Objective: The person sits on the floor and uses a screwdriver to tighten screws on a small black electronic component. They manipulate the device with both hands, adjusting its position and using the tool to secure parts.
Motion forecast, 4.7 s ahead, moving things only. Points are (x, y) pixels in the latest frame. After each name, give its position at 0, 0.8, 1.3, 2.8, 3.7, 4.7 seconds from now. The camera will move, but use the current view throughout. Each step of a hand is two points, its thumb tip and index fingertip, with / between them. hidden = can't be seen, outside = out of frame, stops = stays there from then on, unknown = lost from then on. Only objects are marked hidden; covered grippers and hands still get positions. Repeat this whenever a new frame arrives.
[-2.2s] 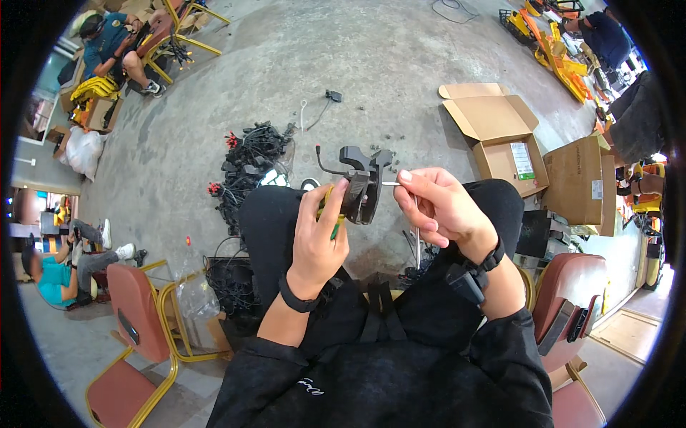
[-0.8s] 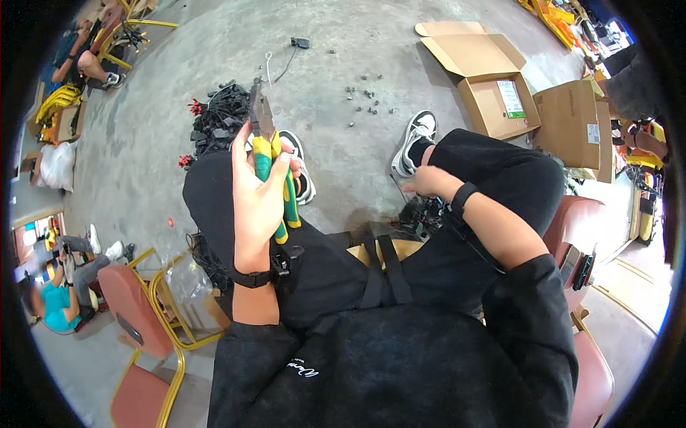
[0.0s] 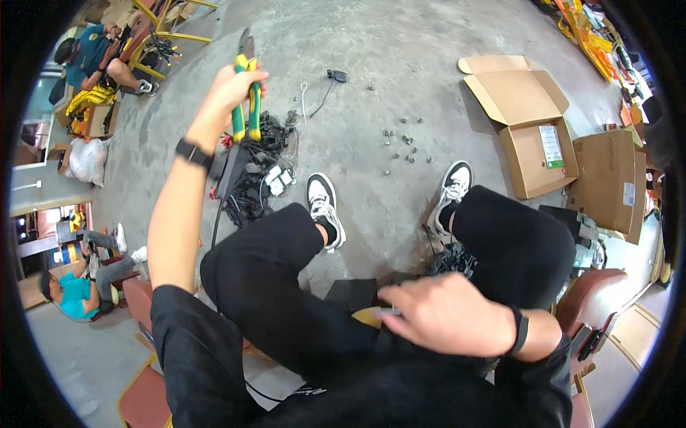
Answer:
yellow-green handled pliers: (247, 77) (332, 102) (330, 89) (300, 182) (365, 229) (375, 254)
silver hex key: (390, 312) (448, 243) (383, 294) (493, 216) (491, 213) (493, 252)
black brake lever with cable: (337, 76) (337, 76) (353, 120) (417, 231) (415, 216) (426, 230)
left hand: (264, 75)/(263, 70) (328, 108)/(326, 102) (329, 98)/(326, 91) (331, 198)/(324, 161) (371, 243)/(377, 208) (379, 261)/(378, 227)
right hand: (385, 319)/(405, 307) (423, 275)/(423, 258) (369, 298)/(371, 305) (431, 260)/(414, 219) (417, 248)/(415, 196) (436, 276)/(406, 216)

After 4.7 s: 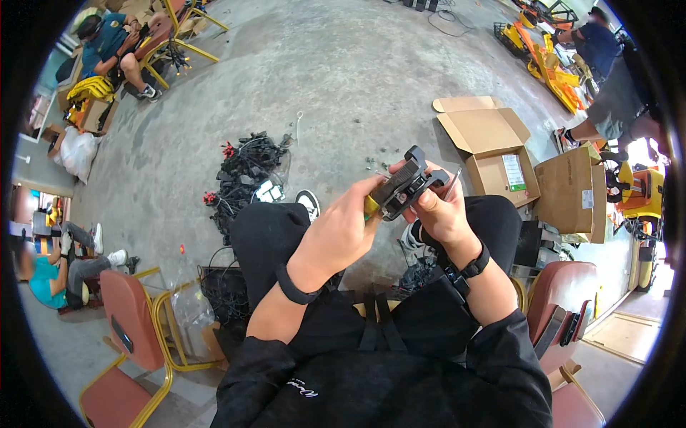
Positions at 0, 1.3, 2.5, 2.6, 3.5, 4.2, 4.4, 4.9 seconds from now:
yellow-green handled pliers: (373, 203) (388, 202) (358, 167) (359, 167) (368, 175) (361, 173) stops
silver hex key: (453, 182) (458, 175) (416, 156) (419, 157) (426, 156) (418, 158) (419, 160) (426, 192)
black brake lever with cable: (407, 186) (428, 182) (380, 136) (381, 136) (394, 151) stops
left hand: (375, 213)/(376, 180) (392, 222)/(394, 178) (346, 167)/(367, 180) (348, 168)/(368, 179) (362, 180)/(372, 189) (357, 179)/(362, 184) (360, 181)/(360, 180) (364, 183)/(355, 171)
right hand: (419, 195)/(395, 169) (450, 189)/(415, 161) (428, 147)/(417, 184) (428, 149)/(422, 187) (435, 146)/(446, 192) (428, 146)/(439, 189) (426, 146)/(440, 188) (420, 145)/(439, 183)

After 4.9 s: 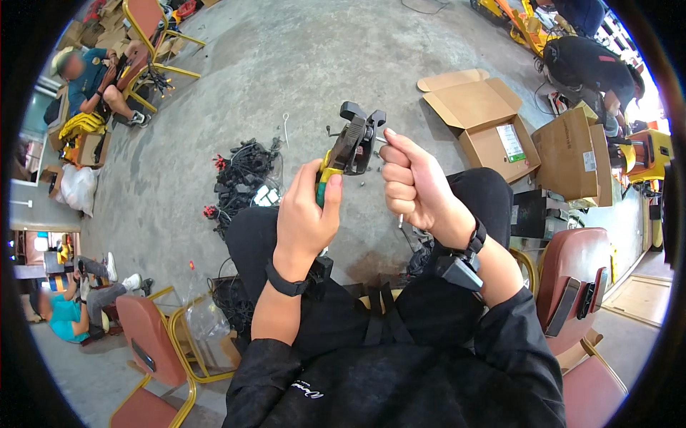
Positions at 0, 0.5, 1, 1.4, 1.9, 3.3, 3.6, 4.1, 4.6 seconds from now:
silver hex key: (401, 177) (385, 136) (396, 163) (399, 181) (394, 168) (400, 168) (391, 158) (391, 174) (388, 172)
left hand: (335, 177)/(328, 166) (326, 170)/(353, 186) (326, 172)/(333, 181) (329, 175)/(324, 166) (327, 176)/(332, 180) (328, 173)/(330, 170) (323, 172)/(339, 179) (323, 172)/(331, 175) (326, 178)/(317, 162)
right hand: (387, 129)/(414, 165) (390, 136)/(394, 172) (388, 129)/(398, 163) (388, 132)/(401, 159) (384, 134)/(391, 167) (389, 140)/(389, 165) (373, 157)/(371, 158) (391, 142)/(376, 167) (382, 150)/(372, 170)

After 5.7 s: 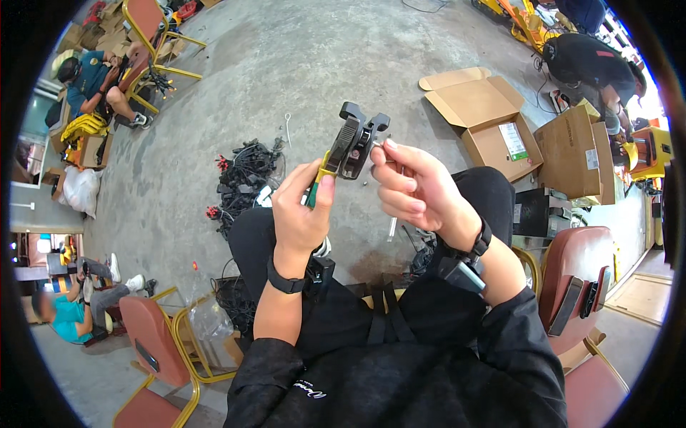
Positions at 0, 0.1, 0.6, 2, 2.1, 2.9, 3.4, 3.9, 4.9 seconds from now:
yellow-green handled pliers: (326, 170) (327, 170) (332, 175) (339, 163) (337, 165) (335, 168) (335, 166) (332, 173) (335, 174)
silver hex key: (401, 174) (402, 175) (398, 169) (397, 172) (394, 173) (380, 143) (392, 169) (405, 171) (413, 176)
left hand: (329, 176)/(324, 163) (332, 176)/(323, 162) (340, 187)/(329, 152) (330, 172)/(333, 161) (328, 172)/(333, 161) (329, 170)/(345, 176) (333, 171)/(342, 171) (339, 177)/(331, 160) (342, 178)/(332, 159)
right hand: (395, 139)/(385, 162) (396, 138)/(384, 161) (370, 152)/(359, 141) (390, 134)/(385, 155) (388, 133)/(381, 156) (376, 150)/(381, 158) (388, 133)/(375, 159) (395, 139)/(394, 164) (402, 139)/(401, 166)

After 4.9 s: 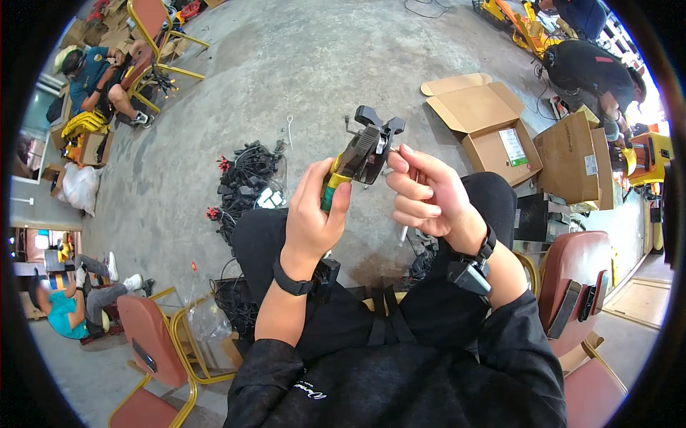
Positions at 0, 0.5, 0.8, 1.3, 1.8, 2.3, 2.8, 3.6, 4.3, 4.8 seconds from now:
silver hex key: (418, 180) (398, 172) (413, 188) (385, 159) (411, 182) (386, 152) (409, 178) (408, 179) (402, 181) (385, 150)
left hand: (347, 181)/(337, 162) (341, 186)/(337, 167) (342, 184)/(335, 164) (332, 177)/(343, 170) (339, 182)/(331, 160) (332, 171)/(343, 175) (340, 179)/(334, 163) (336, 176)/(344, 171) (335, 175)/(342, 171) (328, 170)/(345, 177)
right hand: (408, 143)/(406, 169) (401, 157)/(385, 184) (406, 151)/(395, 177) (387, 165)/(374, 179) (405, 145)/(397, 175) (386, 156)/(377, 168) (400, 143)/(387, 165) (403, 142)/(386, 168) (388, 148)/(380, 171) (383, 150)/(370, 166)

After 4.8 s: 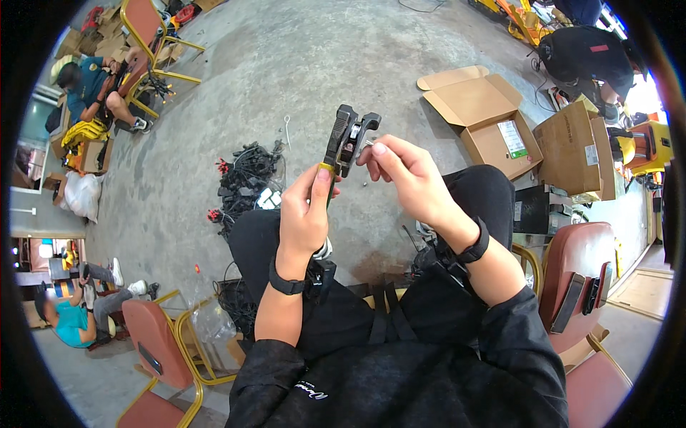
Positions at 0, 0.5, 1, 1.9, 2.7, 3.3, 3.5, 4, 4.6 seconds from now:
silver hex key: (376, 147) (399, 175) (397, 182) (375, 140) (396, 160) (392, 172) (392, 172) (374, 144) (394, 171)
left hand: (320, 169)/(339, 175) (323, 176)/(329, 164) (328, 176)/(334, 167) (316, 171)/(335, 173) (318, 174)/(338, 182) (323, 176)/(333, 168) (325, 176)/(331, 165) (319, 172)/(338, 173) (320, 173)/(329, 170)
right hand: (373, 147)/(362, 164) (389, 135)/(380, 163) (382, 143)/(381, 172) (376, 144)/(375, 139) (376, 161)/(377, 151) (394, 137)/(368, 166) (394, 136)/(368, 164) (376, 152)/(369, 163) (391, 138)/(372, 166)

